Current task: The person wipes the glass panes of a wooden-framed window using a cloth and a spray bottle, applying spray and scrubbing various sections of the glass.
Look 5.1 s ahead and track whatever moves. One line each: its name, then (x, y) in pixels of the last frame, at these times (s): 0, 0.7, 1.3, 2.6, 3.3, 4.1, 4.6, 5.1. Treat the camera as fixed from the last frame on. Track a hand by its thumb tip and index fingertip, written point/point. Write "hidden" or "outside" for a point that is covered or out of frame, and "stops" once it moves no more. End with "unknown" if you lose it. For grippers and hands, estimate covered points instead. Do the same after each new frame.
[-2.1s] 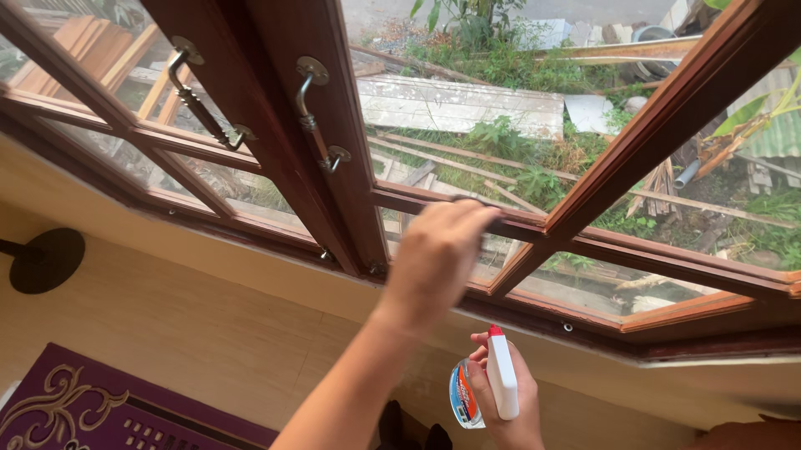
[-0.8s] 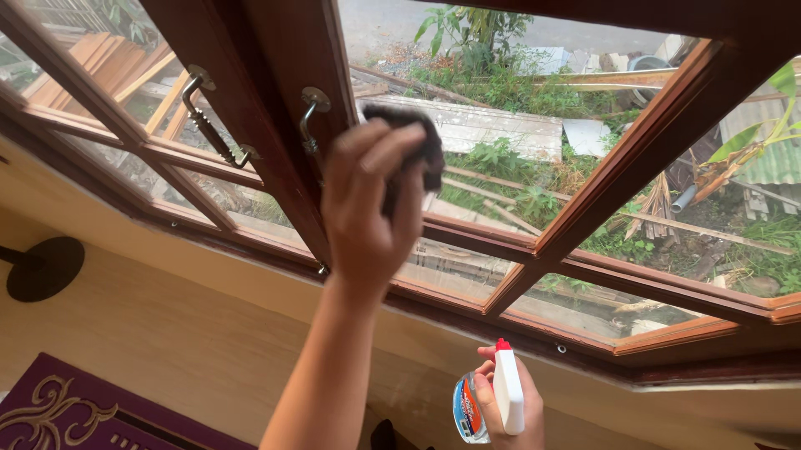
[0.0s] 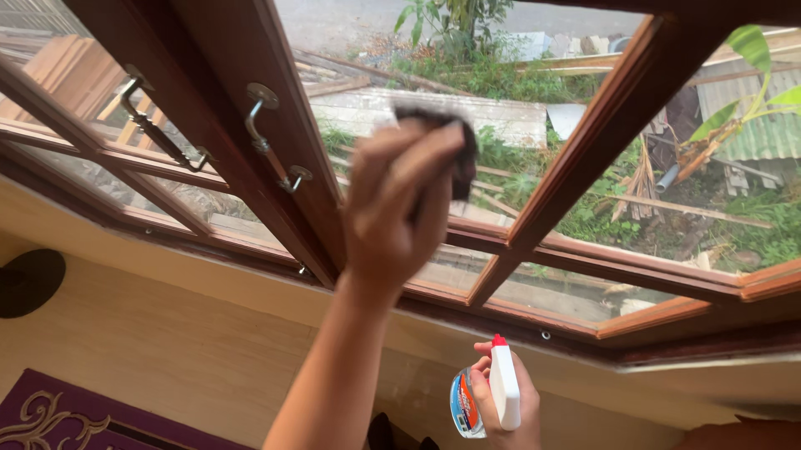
dark plaid cloth: (442, 150) (476, 231) (396, 223) (421, 225) (457, 232) (493, 175) (377, 195) (485, 209)
spray bottle with white head and red nozzle: (488, 392) (483, 402) (458, 401) (464, 394) (465, 416) (476, 405) (488, 399) (476, 387)
left hand: (448, 157)/(457, 136) (477, 249)/(497, 224) (403, 232)/(409, 212) (418, 253)/(446, 233) (462, 263)/(488, 245) (486, 201)/(513, 181) (383, 201)/(392, 182) (478, 240)/(510, 216)
right hand: (476, 373)/(480, 349) (467, 381)/(473, 359) (439, 386)/(446, 359) (458, 374)/(475, 348) (465, 391)/(485, 372) (472, 382)/(487, 362) (481, 376)/(498, 355) (466, 365)/(480, 344)

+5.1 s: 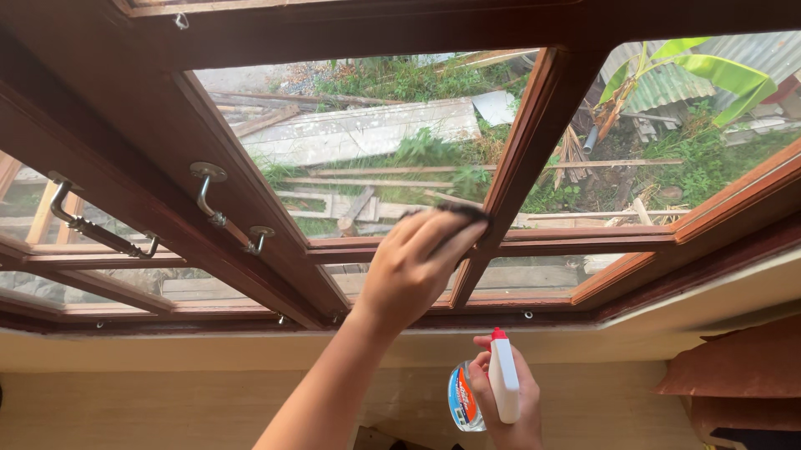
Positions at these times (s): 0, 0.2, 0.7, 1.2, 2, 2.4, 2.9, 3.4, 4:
dark plaid cloth: (456, 219) (429, 241) (469, 213) (381, 258) (433, 255) (422, 149) (379, 229) (466, 217) (421, 233)
spray bottle with white head and red nozzle: (487, 385) (491, 384) (491, 385) (491, 393) (522, 405) (521, 404) (509, 388) (511, 380) (512, 387)
left hand: (457, 249)/(481, 221) (430, 249)/(443, 226) (465, 230)/(486, 206) (386, 265)/(391, 242) (433, 259)/(446, 235) (439, 154)/(443, 136) (377, 219)/(366, 200) (467, 221)/(474, 194) (419, 225)/(415, 205)
right hand: (472, 366)/(480, 342) (479, 367)/(490, 339) (477, 366)/(483, 342) (476, 373)/(483, 347) (509, 388)/(515, 359) (507, 386)/(511, 360) (493, 373)/(496, 343) (496, 364)/(503, 333) (497, 368)/(502, 338)

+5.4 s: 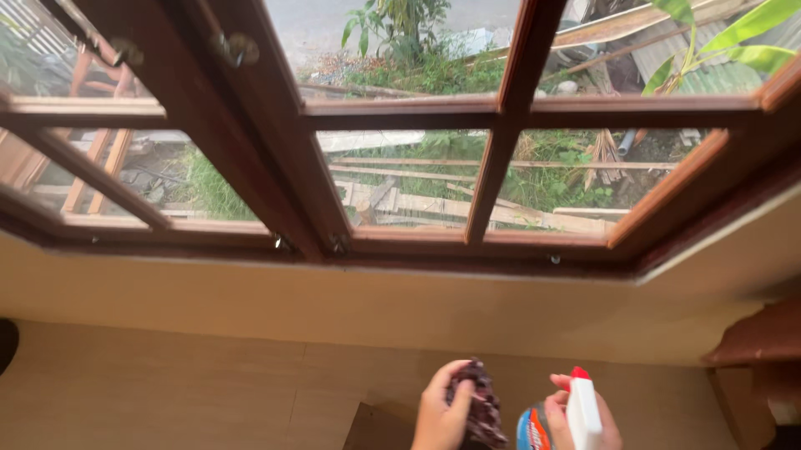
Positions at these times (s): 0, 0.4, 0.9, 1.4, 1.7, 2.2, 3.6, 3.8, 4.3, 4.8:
dark plaid cloth: (477, 405) (440, 410) (428, 368) (426, 228) (501, 235) (539, 217) (518, 157) (508, 176) (476, 166) (423, 163)
spray bottle with white head and red nozzle: (564, 418) (531, 434) (518, 447) (519, 433) (525, 405) (528, 376) (537, 347) (534, 339) (526, 327) (539, 316)
left hand: (468, 382)/(469, 363) (429, 391)/(430, 373) (425, 354)/(420, 335) (433, 206)/(429, 188) (505, 245)/(509, 224) (541, 218)/(541, 206) (511, 160)/(513, 157) (508, 159)/(508, 148) (473, 153)/(470, 142) (420, 133)/(416, 128)
right hand: (553, 402)/(565, 378) (520, 420)/(535, 390) (508, 428)/(515, 402) (510, 416)/(517, 391) (511, 389)/(518, 365) (512, 365)/(513, 342) (523, 334)/(524, 313) (520, 327)/(521, 305) (512, 320)/(509, 300) (522, 312)/(518, 292)

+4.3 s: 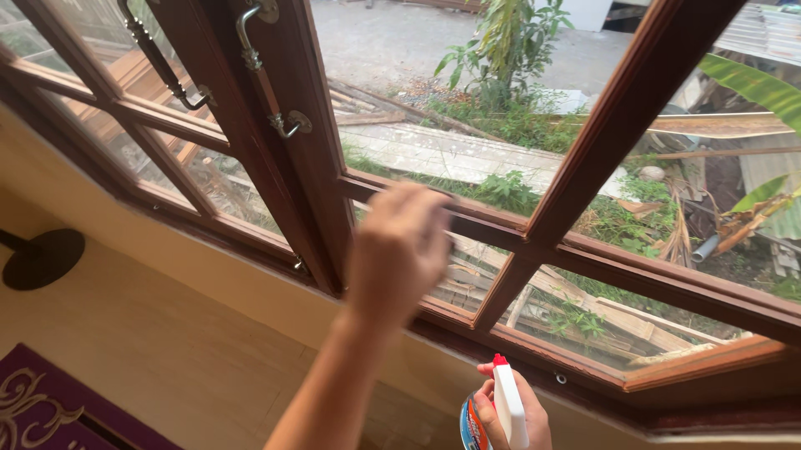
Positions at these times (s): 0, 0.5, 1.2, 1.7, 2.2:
dark plaid cloth: (443, 228) (382, 211) (485, 260) (343, 404) (323, 383)
spray bottle with white head and red nozzle: (494, 410) (514, 400) (480, 411) (410, 437) (414, 340)
left hand: (443, 211)/(441, 197) (384, 174)/(382, 167) (499, 281)/(508, 262) (336, 375)/(346, 366) (309, 351)/(324, 342)
right hand: (479, 397)/(484, 372) (495, 389)/(497, 363) (466, 396)/(476, 372) (410, 410)/(423, 391) (415, 312)/(430, 302)

